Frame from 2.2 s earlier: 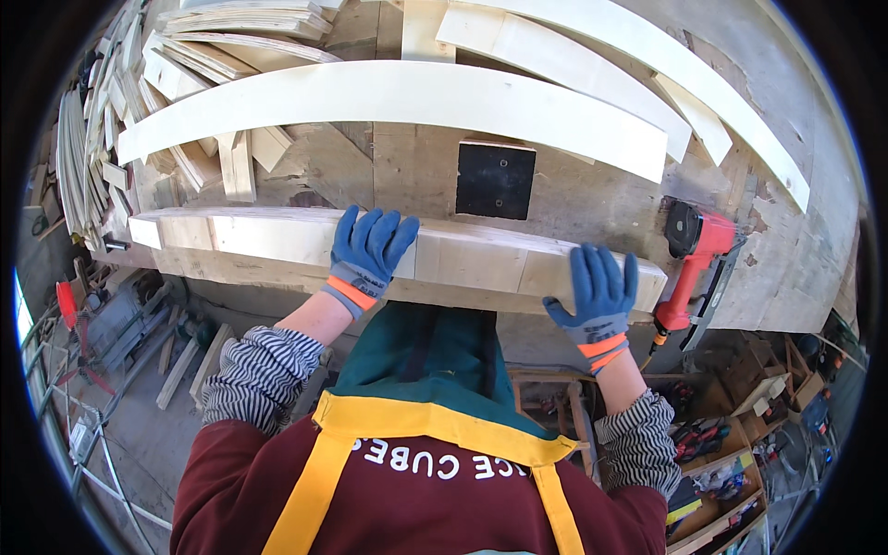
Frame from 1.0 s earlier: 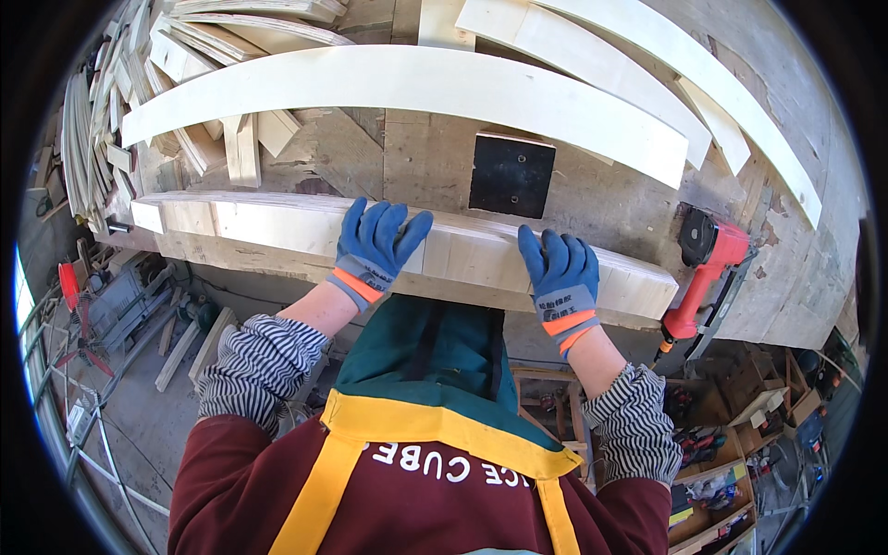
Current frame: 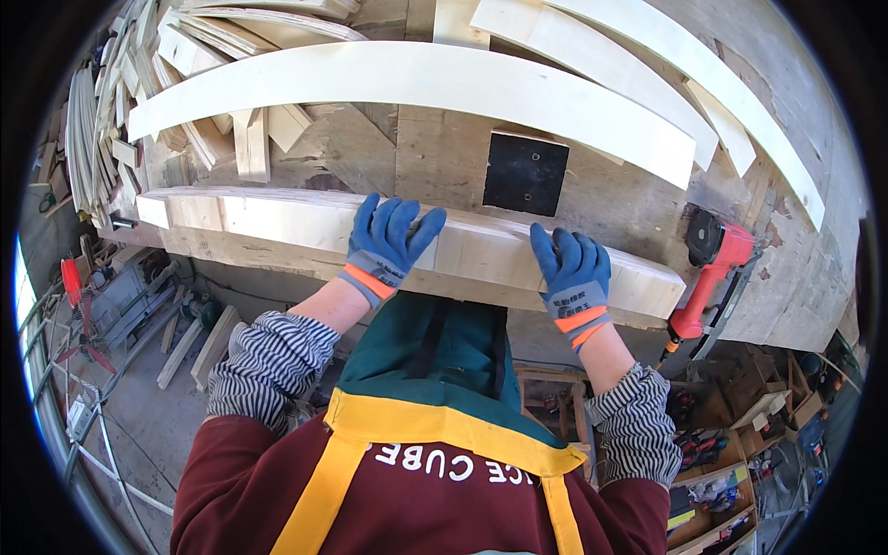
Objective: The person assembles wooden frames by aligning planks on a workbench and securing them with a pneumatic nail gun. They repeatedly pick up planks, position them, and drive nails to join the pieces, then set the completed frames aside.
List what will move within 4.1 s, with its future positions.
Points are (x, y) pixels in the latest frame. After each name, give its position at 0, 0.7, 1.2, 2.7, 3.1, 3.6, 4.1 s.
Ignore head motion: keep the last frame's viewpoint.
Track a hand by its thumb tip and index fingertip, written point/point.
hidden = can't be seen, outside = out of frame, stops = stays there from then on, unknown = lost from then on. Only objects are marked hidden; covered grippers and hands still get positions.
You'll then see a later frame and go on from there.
thick curved stack of plywood layers: (436, 243) (429, 242) (431, 242) (472, 249) (468, 250) (427, 237) (419, 229)
left hand: (410, 228)/(439, 211) (381, 232)/(400, 203) (383, 236)/(402, 203) (381, 237)/(387, 199) (380, 237)/(388, 200) (391, 240)/(398, 202) (398, 236)/(404, 195)
right hand: (557, 260)/(536, 226) (558, 267)/(540, 229) (556, 265)/(537, 229) (666, 293)/(664, 280) (665, 290)/(665, 278) (704, 301)/(713, 299) (536, 210)/(524, 139)

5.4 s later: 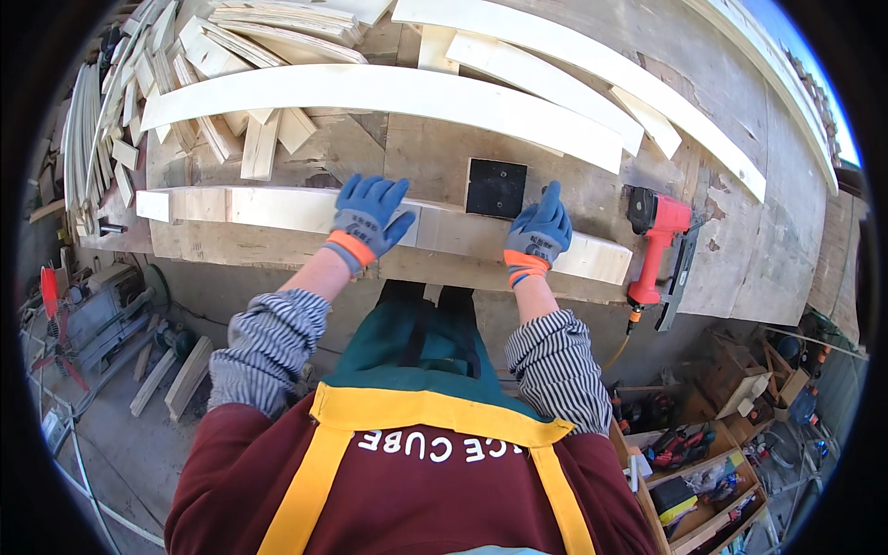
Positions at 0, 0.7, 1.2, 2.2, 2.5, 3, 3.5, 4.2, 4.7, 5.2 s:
long curved pale plank: (395, 89) (395, 89) (395, 89) (390, 89) (391, 89) (426, 129) (410, 255) (409, 238) (410, 242) (401, 245)
left hand: (405, 221)/(402, 186) (426, 203)/(416, 199) (428, 204)/(420, 196) (362, 217)/(358, 184) (337, 183)/(331, 142) (327, 119)/(343, 72) (336, 257)/(342, 205) (341, 246)/(343, 190) (341, 242)/(340, 191) (349, 234)/(351, 190)
right hand: (532, 208)/(556, 183) (587, 251)/(613, 233) (531, 273)/(550, 240) (559, 163)/(565, 109) (566, 149)/(567, 87) (574, 196)/(579, 137) (606, 300)/(633, 295) (601, 270)/(615, 268) (600, 271)/(615, 269) (608, 273)/(616, 268)

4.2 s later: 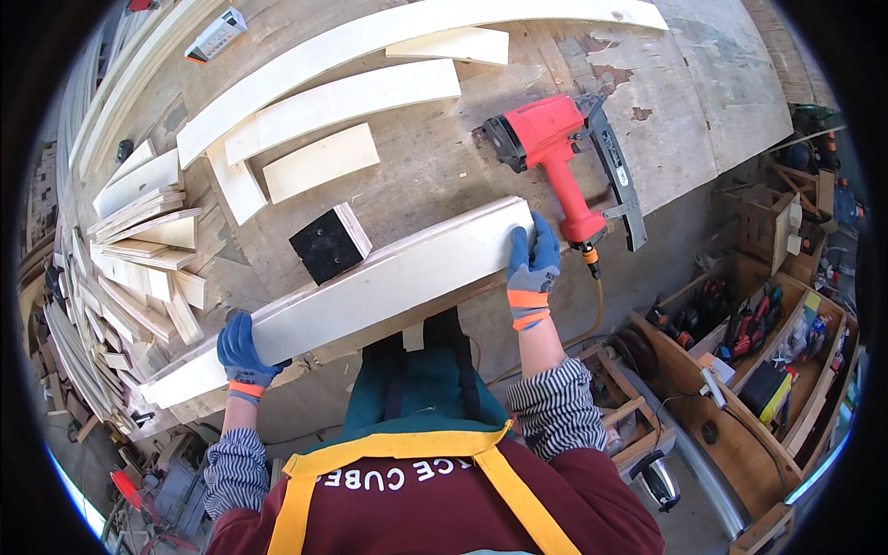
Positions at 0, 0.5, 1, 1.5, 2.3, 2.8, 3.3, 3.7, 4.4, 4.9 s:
long curved pale plank: (350, 302) (353, 302) (334, 312) (323, 321) (317, 322) (324, 317) (326, 308) (330, 309) (325, 310) (320, 310)
red pneumatic nail gun: (558, 153) (558, 153) (558, 153) (558, 153) (558, 153) (558, 153) (558, 153) (559, 149) (597, 271) (577, 303)
left hand: (283, 352)/(246, 315) (280, 349)/(248, 315) (281, 340)/(254, 310) (285, 336)/(260, 312) (285, 337)/(264, 308) (289, 339)/(261, 309) (424, 302)/(412, 257) (457, 253)/(449, 220) (468, 253)/(456, 220) (469, 249)/(457, 217)
right hand: (516, 232)/(533, 219) (515, 233)/(533, 219) (528, 229)/(538, 215) (544, 226)/(557, 216) (558, 224)/(569, 215) (551, 227)/(558, 217) (516, 222)/(529, 211) (554, 205)/(584, 177) (580, 337)/(566, 304) (565, 350)/(556, 324)

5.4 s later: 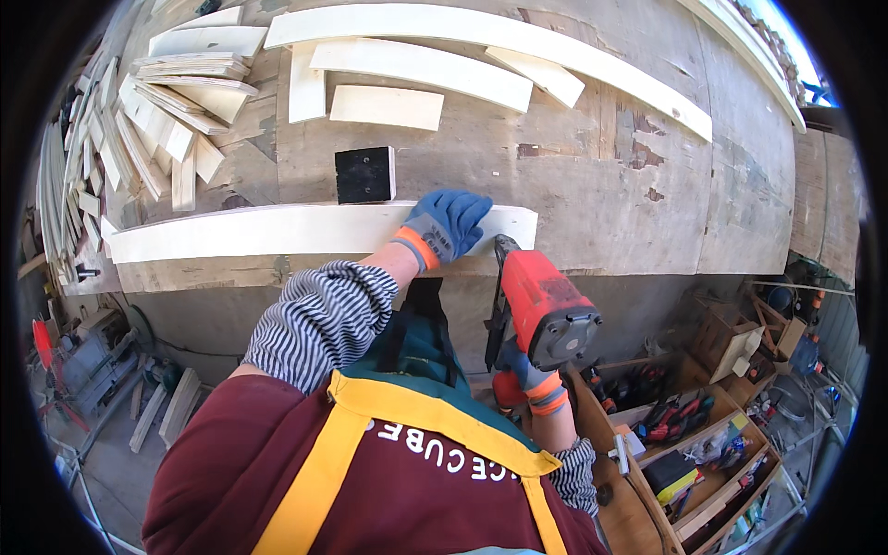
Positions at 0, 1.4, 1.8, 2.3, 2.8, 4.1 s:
long curved pale plank: (326, 229) (299, 229) (294, 225) (262, 225) (234, 230) (208, 228)
red pneumatic nail gun: (538, 307) (465, 300) (371, 285) (332, 302) (245, 279) (226, 284)
left hand: (477, 230)/(483, 199) (303, 231)/(304, 197) (302, 227)/(304, 195) (314, 227)/(311, 189) (229, 244)/(223, 205) (239, 245)/(242, 205)
right hand: (509, 340)/(503, 333) (446, 354)/(449, 361) (372, 330)/(373, 331) (345, 342)/(346, 346) (271, 325)/(269, 326) (256, 336)/(258, 346)

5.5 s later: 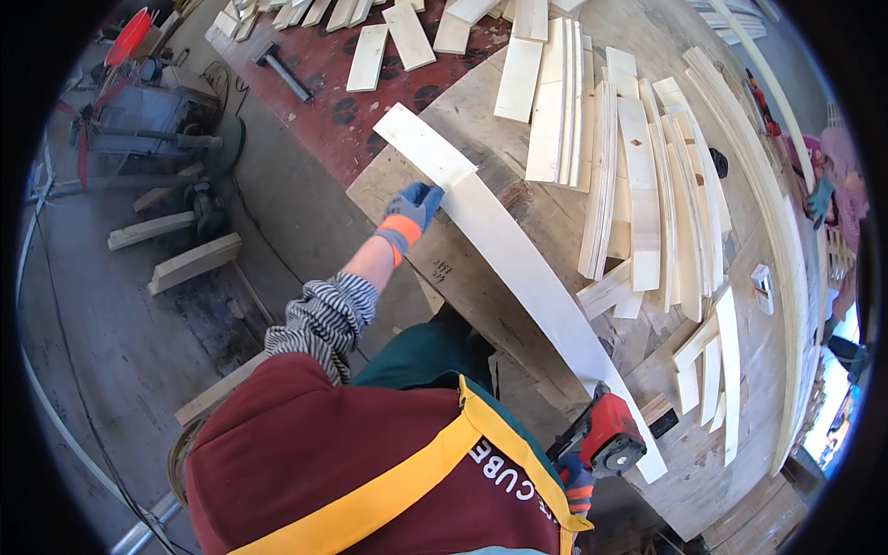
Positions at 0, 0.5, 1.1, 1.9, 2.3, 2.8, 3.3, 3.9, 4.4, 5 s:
long curved pale plank: (552, 308) (552, 308) (552, 308) (552, 308) (552, 308) (594, 365) (600, 380) (587, 372) (581, 359) (583, 341)
red pneumatic nail gun: (605, 434) (632, 419) (634, 424) (603, 439) (606, 441) (595, 446) (577, 453) (595, 445) (561, 396) (560, 372)
short white plywood piece: (420, 144) (420, 144) (420, 144) (420, 144) (423, 149) (355, 70) stops
left hand: (438, 192)/(431, 189) (455, 176)/(468, 180) (465, 160)/(478, 170) (397, 156)/(414, 162) (395, 121)/(396, 121) (487, 311)/(533, 263) (498, 278)/(539, 266) (502, 283)/(537, 262) (508, 284)/(544, 272) (517, 293)/(552, 261)
right hand: (562, 458)/(561, 465) (599, 444)/(598, 451) (606, 444)/(605, 451) (572, 445)/(579, 435) (570, 459)/(567, 463) (555, 459)/(553, 456) (535, 457)/(550, 439) (552, 455)/(543, 461) (519, 418)/(522, 411) (513, 409)/(521, 388)

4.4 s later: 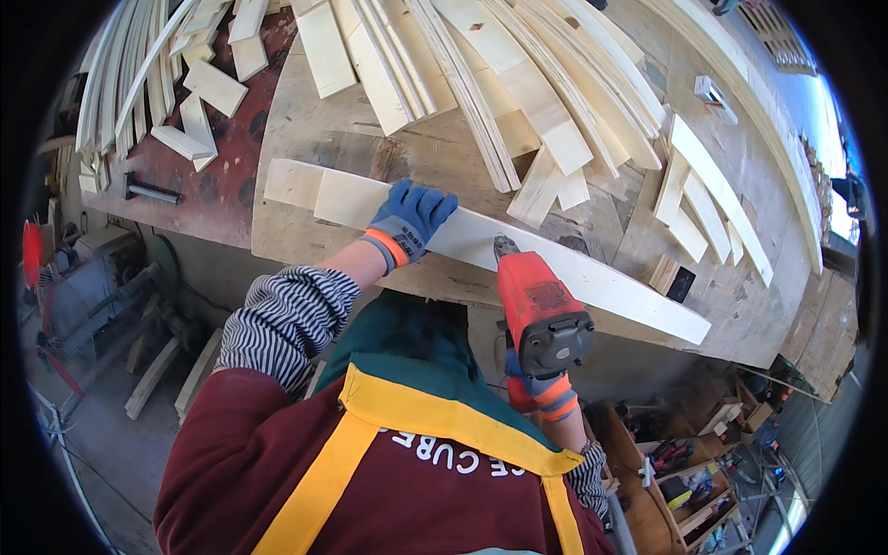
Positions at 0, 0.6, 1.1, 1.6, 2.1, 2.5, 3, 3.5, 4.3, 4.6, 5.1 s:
thick curved stack of plywood layers: (493, 250) (493, 250) (493, 250) (493, 250) (493, 250) (493, 250) (574, 272) (596, 284) (583, 296) (567, 289) (574, 311)
long curved pale plank: (548, 259) (544, 239) (578, 264) (578, 264) (578, 264) (592, 276) (584, 283) (579, 287) (564, 299) (568, 298) (557, 310)
red pneumatic nail gun: (537, 314) (517, 292) (429, 222) (454, 255) (622, 391) (695, 367) (727, 311) stops
left hand: (424, 230)/(451, 198) (435, 234)/(450, 184) (336, 167)/(333, 153) (332, 172)/(332, 156) (320, 168)/(320, 140) (535, 278)/(558, 224) (547, 281)/(546, 230) (545, 286)/(544, 240) (542, 303)/(542, 252) (538, 301)/(539, 250) (530, 313)/(533, 262)
right hand: (509, 355)/(509, 346) (497, 350)/(494, 324) (438, 285)/(434, 279) (458, 324)/(448, 308) (589, 405)/(592, 397) (682, 371)/(686, 367) (713, 314)/(725, 314) (657, 326)/(659, 291) (647, 345)/(652, 310) (654, 356)/(654, 355) (650, 356)/(639, 341)

